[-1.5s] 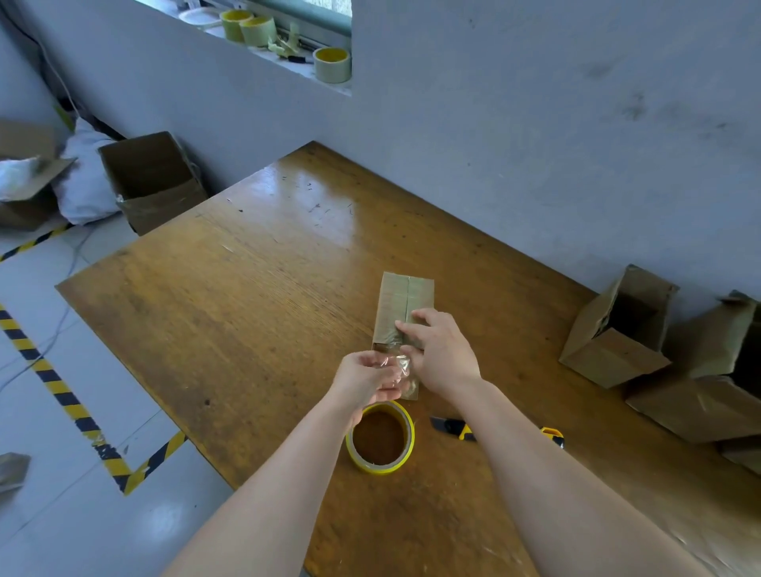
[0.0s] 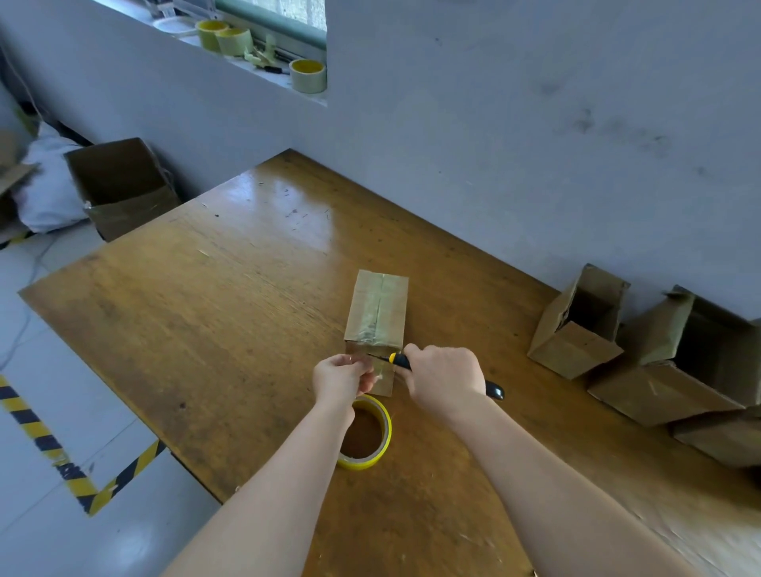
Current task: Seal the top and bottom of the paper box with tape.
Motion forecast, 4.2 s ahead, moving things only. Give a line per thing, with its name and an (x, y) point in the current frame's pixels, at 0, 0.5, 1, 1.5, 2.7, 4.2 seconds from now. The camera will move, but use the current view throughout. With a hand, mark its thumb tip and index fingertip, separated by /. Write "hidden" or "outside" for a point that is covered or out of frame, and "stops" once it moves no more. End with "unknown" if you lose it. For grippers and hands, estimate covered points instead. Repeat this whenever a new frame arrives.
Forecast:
small cardboard box: (376, 326) (376, 326) (376, 326) (379, 318) (377, 317) (396, 297)
yellow and black utility knife: (440, 374) (435, 366) (459, 418) (443, 415) stops
scrap of clear tape: (363, 360) (368, 363) (357, 352) (363, 363) (316, 409) (397, 379)
left hand: (370, 366)/(366, 363) (369, 369)/(369, 365) (368, 359)/(367, 358) (360, 364)/(365, 363) (299, 393)/(294, 367) (390, 316)/(376, 307)
right hand: (398, 358)/(414, 360) (417, 352)/(414, 364) (415, 412)/(437, 394) (369, 348)/(378, 332) (369, 335)/(375, 319) (420, 294)/(426, 313)

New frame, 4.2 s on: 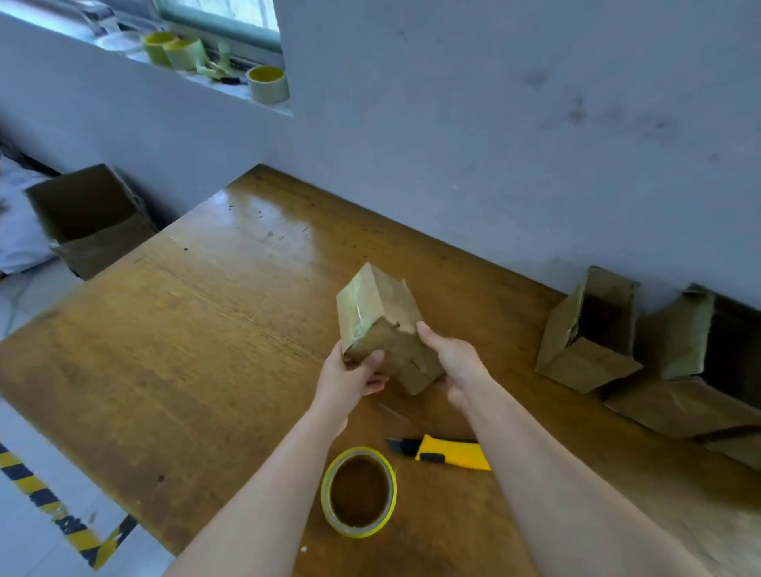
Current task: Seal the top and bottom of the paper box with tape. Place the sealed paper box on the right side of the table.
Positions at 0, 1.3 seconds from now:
small cardboard box: (386, 327) (484, 317)
left hand: (381, 351)/(366, 339) (456, 314)/(457, 300)
right hand: (413, 323)/(422, 338) (518, 338)/(515, 333)

